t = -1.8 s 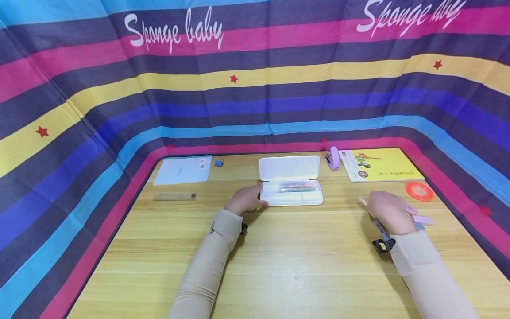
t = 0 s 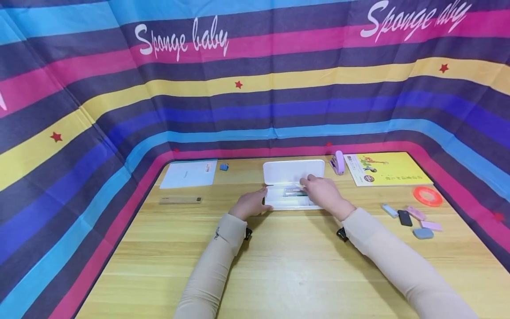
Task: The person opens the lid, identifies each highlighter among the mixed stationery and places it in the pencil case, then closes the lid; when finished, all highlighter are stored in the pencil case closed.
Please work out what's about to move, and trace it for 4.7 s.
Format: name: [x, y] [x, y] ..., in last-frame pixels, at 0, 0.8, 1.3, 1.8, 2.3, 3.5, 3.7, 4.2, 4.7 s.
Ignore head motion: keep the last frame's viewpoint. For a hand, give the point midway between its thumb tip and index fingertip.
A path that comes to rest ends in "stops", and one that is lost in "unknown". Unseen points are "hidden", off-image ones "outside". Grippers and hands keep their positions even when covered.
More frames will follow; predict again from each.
pale lavender highlighter: [385, 231] [385, 231] [385, 231] hidden hidden hidden hidden hidden [359, 188]
right hand: [302, 188] [299, 190] [298, 193] [316, 187] [341, 186] [388, 233] [389, 231] [379, 217] [362, 195]

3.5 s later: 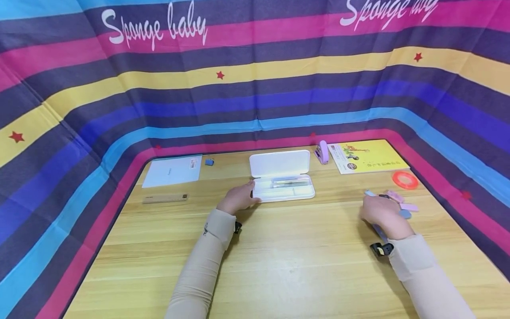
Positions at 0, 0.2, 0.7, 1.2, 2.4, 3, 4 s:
pale lavender highlighter: hidden hidden hidden [343, 176] [283, 176] [272, 179] [276, 181]
right hand: [371, 218] [372, 217] [363, 203] [346, 183] [287, 179] [273, 180] [274, 174]

